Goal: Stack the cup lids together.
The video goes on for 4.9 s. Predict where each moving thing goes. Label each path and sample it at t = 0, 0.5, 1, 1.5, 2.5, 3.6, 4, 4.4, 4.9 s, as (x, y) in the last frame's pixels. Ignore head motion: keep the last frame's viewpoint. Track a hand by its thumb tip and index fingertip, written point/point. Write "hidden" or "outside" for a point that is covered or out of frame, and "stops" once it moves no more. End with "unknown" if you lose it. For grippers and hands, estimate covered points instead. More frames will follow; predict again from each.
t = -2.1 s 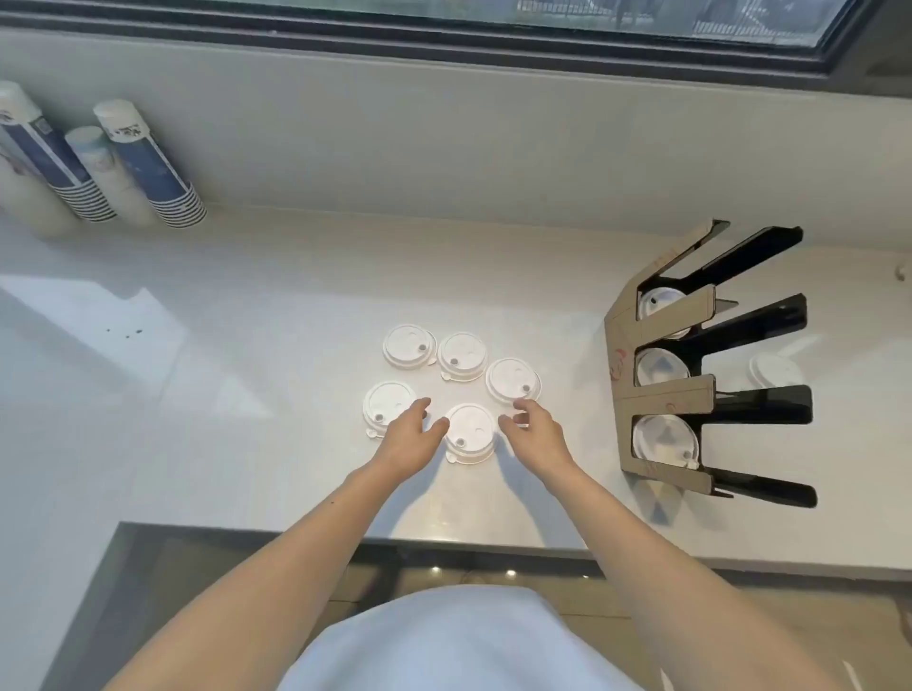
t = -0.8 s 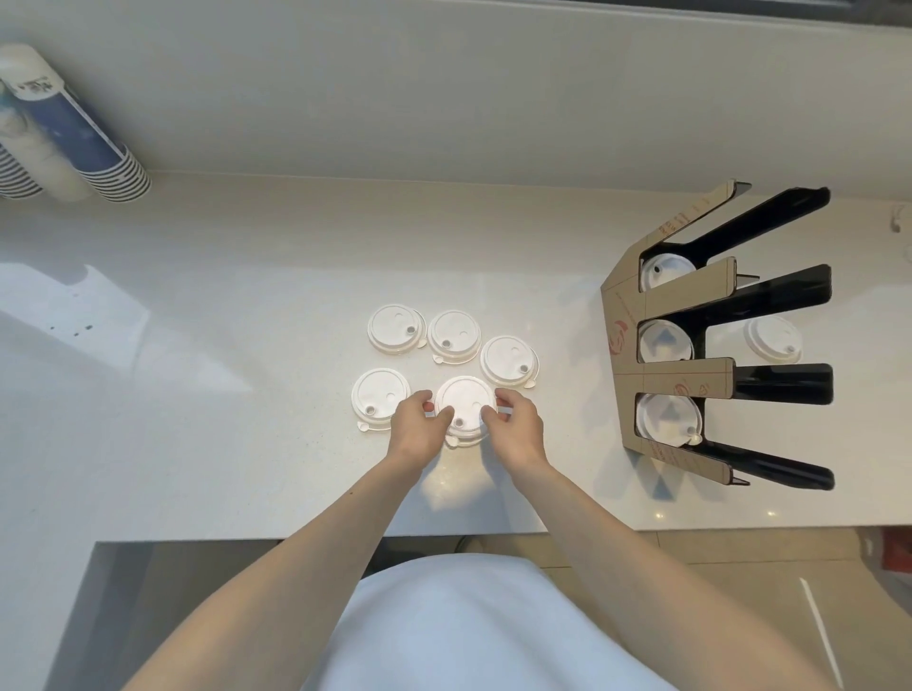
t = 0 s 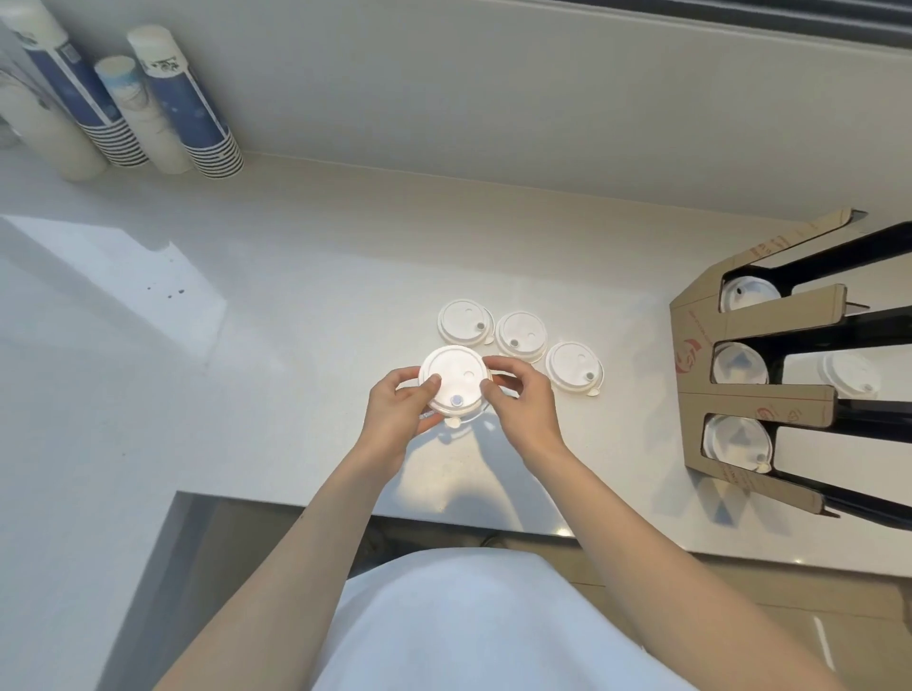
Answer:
white plastic cup lid: (455, 380) (399, 379) (381, 388) (373, 379) (423, 372) hidden hidden hidden hidden
white plastic cup lid: (450, 387) (450, 387) (444, 384) (443, 373) (432, 348) (449, 340) stops
left hand: (434, 379)/(426, 374) (381, 382)/(372, 375) (362, 393)/(355, 387) (353, 382)/(346, 376) (403, 351)/(420, 341) (428, 340)/(440, 325) (421, 335)/(427, 313) (419, 328)/(425, 314) (421, 325)/(432, 325)
right hand: (485, 382)/(484, 361) (459, 403)/(479, 369) (435, 409)/(460, 372) (436, 394)/(464, 358) (445, 380)/(442, 347) (472, 352)/(478, 317) (466, 356)/(476, 317) (469, 360)/(478, 319) (472, 357)/(481, 324)

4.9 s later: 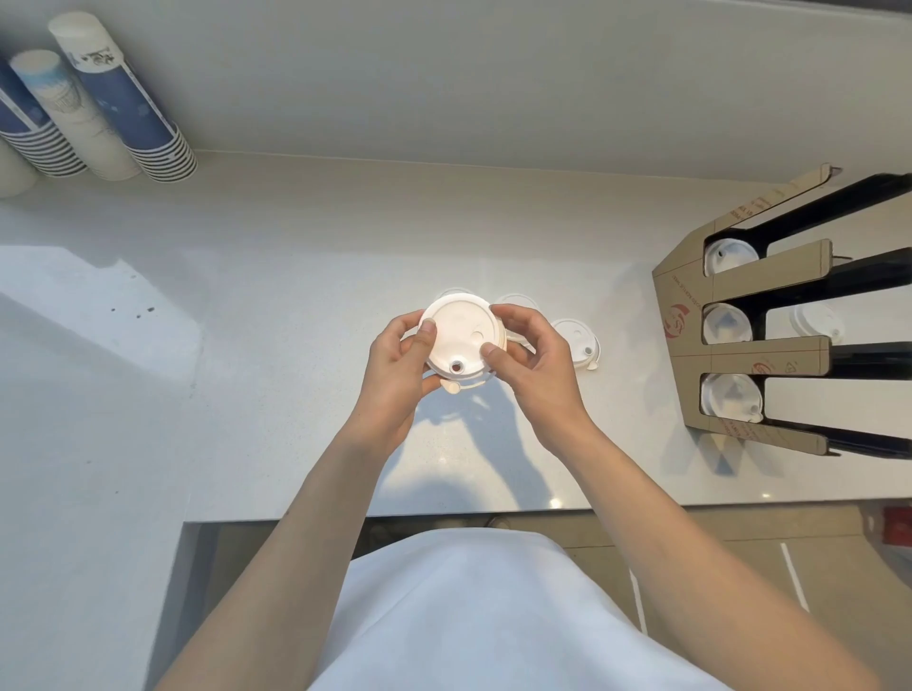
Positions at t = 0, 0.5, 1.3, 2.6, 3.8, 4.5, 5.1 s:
white plastic cup lid: (462, 335) (449, 351) (480, 339) (467, 319) hidden hidden hidden
white plastic cup lid: (574, 342) (574, 342) (567, 342) (528, 315) (468, 304) stops
left hand: (429, 321)/(437, 318) (423, 344)/(429, 334) (461, 343)/(456, 338) (453, 323)/(438, 318) (451, 302)/(443, 290) (446, 302)/(444, 287) (446, 313)/(440, 300)
right hand: (485, 347)/(490, 313) (468, 357)/(481, 326) (557, 351)/(573, 328) (525, 322)/(550, 302) (498, 298)/(497, 282) (502, 300)/(501, 282) (498, 303)/(507, 283)

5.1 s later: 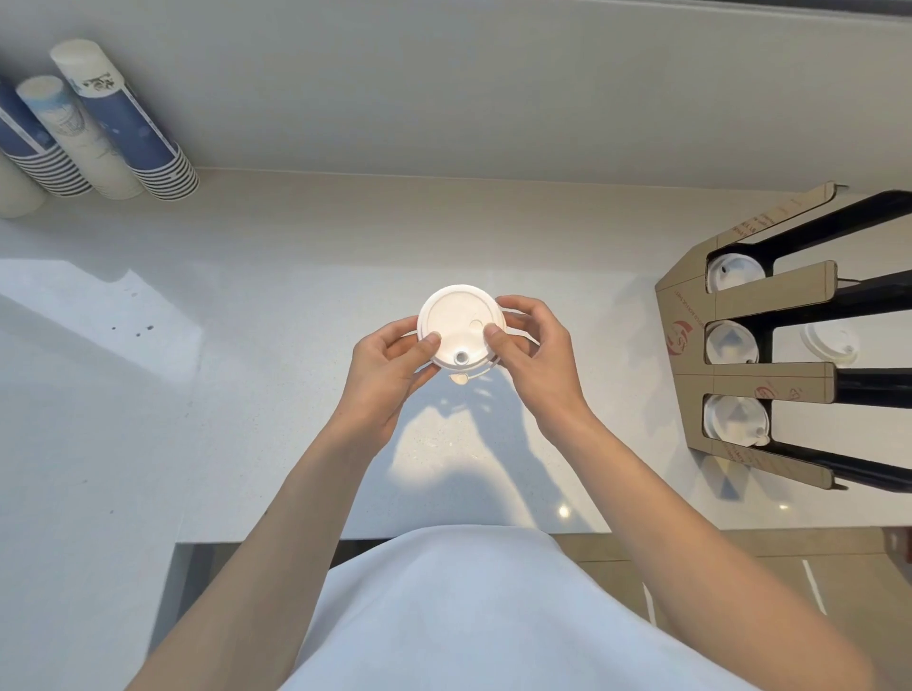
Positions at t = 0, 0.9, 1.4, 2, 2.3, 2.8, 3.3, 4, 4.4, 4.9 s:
white plastic cup lid: (460, 326) (431, 325) (424, 327) (424, 326) (423, 322) (427, 308) hidden hidden hidden hidden
white plastic cup lid: (513, 333) (513, 333) (512, 333) (526, 336) (522, 306) (469, 292) (460, 299) stops
left hand: (435, 337)/(430, 323) (411, 337)/(405, 331) (403, 342)/(393, 334) (405, 338)/(399, 331) (402, 330)/(399, 324) (411, 308)/(411, 302) (425, 309)/(429, 294) (433, 305)/(445, 291) (425, 301)/(437, 283) (446, 307)/(447, 277)
right hand: (487, 328)/(498, 306) (501, 354)/(526, 315) (507, 357)/(522, 320) (522, 351)/(539, 326) (524, 335)/(534, 308) (484, 329)/(482, 285) (486, 306)/(483, 294) (492, 295)/(488, 271) (488, 304)/(488, 279) (484, 315)/(490, 284)

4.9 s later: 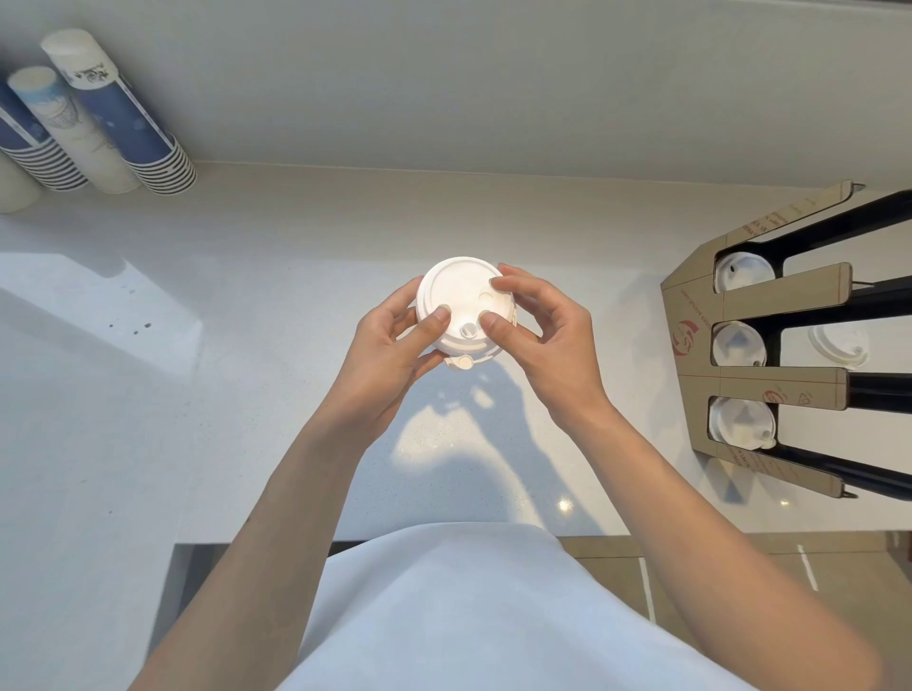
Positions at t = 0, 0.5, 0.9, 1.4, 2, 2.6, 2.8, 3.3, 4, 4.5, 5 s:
white plastic cup lid: (466, 303) (469, 306) (463, 314) (424, 326) (395, 326) (391, 323) (392, 325) (402, 316) (411, 302) hidden hidden
white plastic cup lid: (468, 325) (468, 325) (468, 325) (468, 325) (468, 325) (450, 332) (454, 328) (459, 300) (442, 295) (435, 298) (426, 297)
left hand: (447, 310)/(448, 278) (432, 310)/(439, 282) (432, 316)/(426, 292) (402, 334)/(406, 322) (375, 334)/(374, 326) (369, 331)/(366, 321) (372, 332)/(367, 323) (382, 322)/(374, 307) (406, 302)/(396, 266) (410, 300)/(405, 265) (416, 300)/(406, 263)
right hand: (486, 318)/(493, 287) (477, 330)/(495, 293) (494, 316)/(502, 296) (491, 324)/(504, 307) (452, 349)/(473, 311) (446, 354)/(461, 317) (445, 347)/(469, 311) (460, 311)/(483, 291) (482, 293)/(482, 277) (474, 286)/(478, 272) (475, 287)/(478, 276)

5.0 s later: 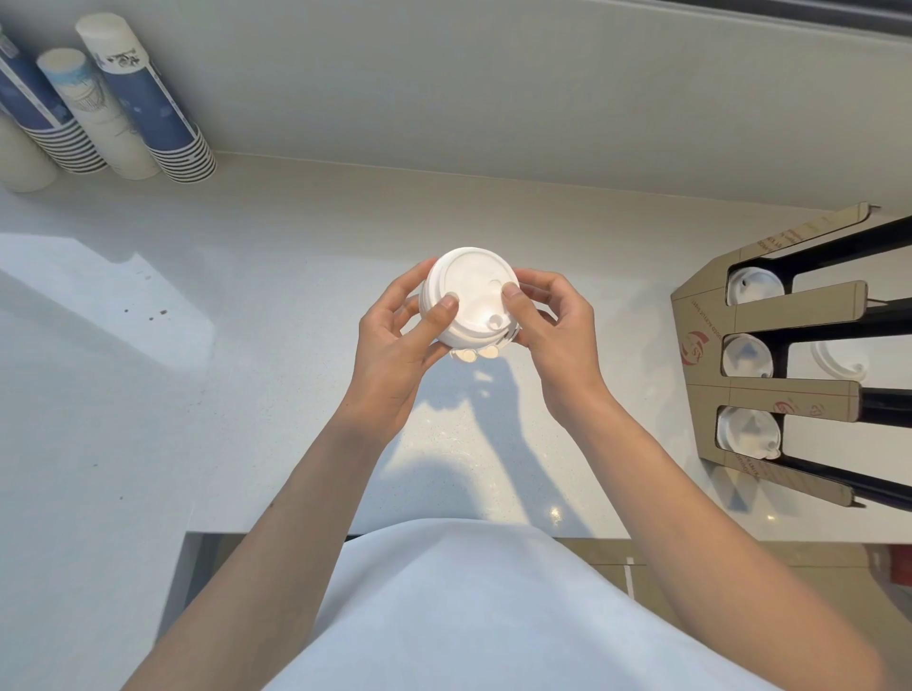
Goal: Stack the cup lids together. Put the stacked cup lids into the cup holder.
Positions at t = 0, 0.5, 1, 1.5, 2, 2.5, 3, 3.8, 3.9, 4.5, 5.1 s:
white plastic cup lid: (473, 293) (470, 294) (470, 295) (484, 290) (491, 277) (504, 303) (762, 448) outside outside outside (862, 447)
left hand: (453, 297)/(442, 261) (434, 291)/(432, 260) (425, 284)/(436, 264) (432, 273)/(447, 257) (466, 283)/(453, 242) (481, 310)/(485, 263) (696, 430)/(680, 369) outside/(903, 480) outside/(896, 471) (905, 487)/(894, 452) (816, 446)/(788, 420)
right hand: (508, 288)/(509, 277) (500, 294)/(506, 277) (489, 306)/(507, 278) (498, 304)/(520, 272) (529, 292)/(534, 265) (531, 345)/(563, 299) (746, 464)/(782, 414) outside outside outside (866, 453)/(877, 435)

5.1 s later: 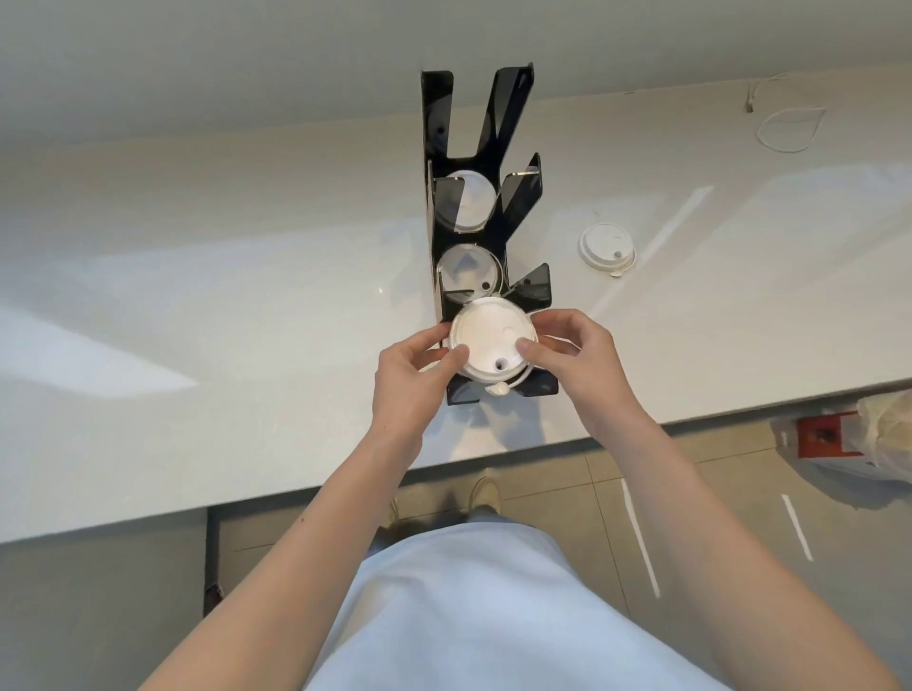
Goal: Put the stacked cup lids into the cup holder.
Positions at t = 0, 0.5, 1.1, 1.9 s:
left hand: (462, 348)/(450, 327) (451, 353)/(444, 343) (456, 349)/(444, 341) (439, 363)/(439, 358)
right hand: (520, 344)/(531, 322) (501, 345)/(513, 326) (500, 346)/(507, 327) (535, 360)/(528, 350)

